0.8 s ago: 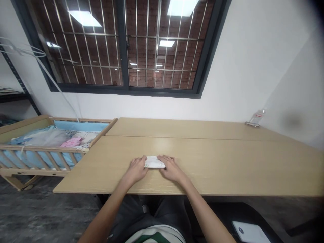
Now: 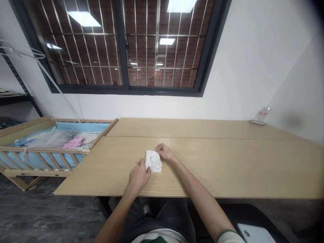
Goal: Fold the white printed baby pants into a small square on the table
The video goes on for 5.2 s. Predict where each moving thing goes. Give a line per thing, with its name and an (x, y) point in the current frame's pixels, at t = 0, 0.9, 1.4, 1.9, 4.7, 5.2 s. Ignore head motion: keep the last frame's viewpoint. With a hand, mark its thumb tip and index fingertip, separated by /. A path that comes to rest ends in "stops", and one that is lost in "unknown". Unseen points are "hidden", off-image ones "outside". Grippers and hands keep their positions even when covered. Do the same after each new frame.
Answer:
white printed baby pants: (153, 161) (152, 162) (153, 162) (145, 171) (107, 222) (76, 226)
left hand: (147, 167)/(145, 163) (161, 177)/(155, 166) (147, 160)/(140, 163) (138, 168)/(135, 169) unknown
right hand: (155, 148)/(157, 146) (152, 157)/(149, 151) (158, 154)/(157, 152) (150, 165)/(152, 163) (103, 216)/(104, 219) (105, 227)/(98, 223)

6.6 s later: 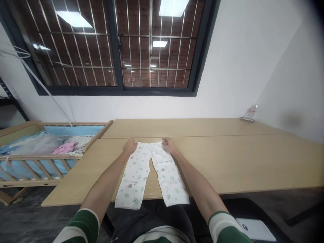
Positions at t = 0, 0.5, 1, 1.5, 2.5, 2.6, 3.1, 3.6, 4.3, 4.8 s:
white printed baby pants: (151, 162) (149, 160) (149, 161) (149, 159) (139, 169) (138, 170) (137, 168) (137, 164) (137, 169) (149, 165)

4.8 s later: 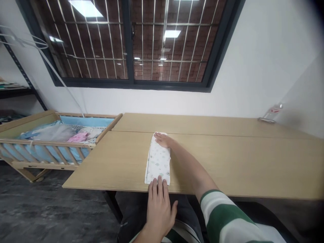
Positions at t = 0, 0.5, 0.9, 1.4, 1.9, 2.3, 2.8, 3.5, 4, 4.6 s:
white printed baby pants: (158, 160) (161, 156) (162, 156) (164, 160) (167, 154) (165, 146) (164, 146) (164, 148) (165, 146) (164, 142)
left hand: (174, 199)/(166, 178) (180, 191)/(170, 174) (162, 176)/(165, 174) (160, 194)/(161, 185) (161, 158)/(161, 159) (163, 133)/(161, 133) (175, 160)/(167, 155) (172, 165)/(165, 159) (158, 157)/(160, 152) (157, 144)/(156, 145)
right hand: (155, 140)/(154, 135) (157, 138)/(154, 134) (165, 155)/(163, 155) (175, 196)/(169, 185) (176, 161)/(173, 162) (170, 133)/(169, 133) (164, 137)/(162, 130) (159, 143)/(156, 137) (169, 137)/(167, 136) (170, 153)/(166, 147)

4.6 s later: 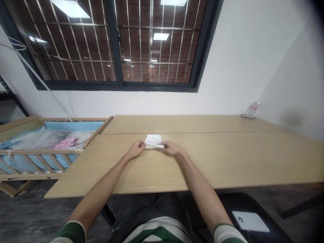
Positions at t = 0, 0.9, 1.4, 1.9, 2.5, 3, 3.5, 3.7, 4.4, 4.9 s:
left hand: (146, 144)/(147, 145) (146, 142)/(143, 144) (157, 145)/(153, 135) (152, 146)/(147, 138) (152, 151)/(149, 140) (147, 141)/(147, 140) (151, 151)/(149, 142) (149, 150)/(149, 144) (164, 163)/(155, 155) (160, 159)/(155, 155)
right hand: (159, 152)/(156, 147) (159, 141)/(161, 137) (151, 145)/(149, 137) (155, 143)/(157, 137) (156, 151)/(155, 139) (159, 139)/(160, 134) (159, 142)/(162, 138) (159, 143)/(161, 140) (152, 146)/(149, 141) unknown

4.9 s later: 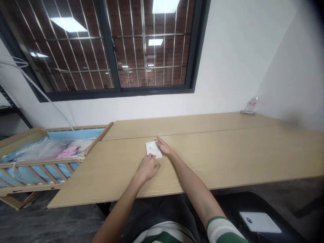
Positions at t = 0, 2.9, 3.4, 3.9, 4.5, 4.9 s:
white printed baby pants: (153, 150) (132, 157) (149, 155) stops
left hand: (160, 161)/(155, 157) (98, 123)/(97, 120) (138, 135)/(136, 133) (145, 143)/(143, 139) (166, 157)/(161, 157) (184, 181)/(178, 177)

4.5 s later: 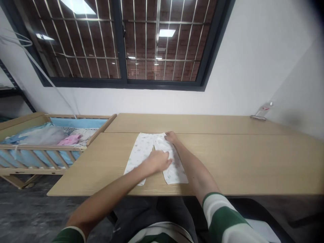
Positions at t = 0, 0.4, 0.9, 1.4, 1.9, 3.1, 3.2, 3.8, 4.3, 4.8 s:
white printed baby pants: (153, 150) (153, 152) (152, 151) (144, 155) (139, 160) (139, 160) (139, 160) (143, 160) (147, 161) (148, 162)
left hand: (171, 157)/(165, 156) (189, 184)/(182, 179) (181, 177)/(179, 183) (148, 170)/(147, 179) (124, 175)/(120, 185) (145, 195)/(139, 177) (146, 196)/(139, 177) (151, 196)/(144, 180) (152, 198)/(150, 182) (139, 196)/(143, 189)
right hand: (165, 137)/(164, 133) (166, 137)/(166, 135) (165, 134)/(166, 133) (149, 128)/(151, 126) (139, 134)/(139, 131) (132, 155)/(130, 148) (134, 149)/(133, 143) (143, 139)/(143, 133) (146, 142)/(144, 138) (155, 198)/(150, 185)

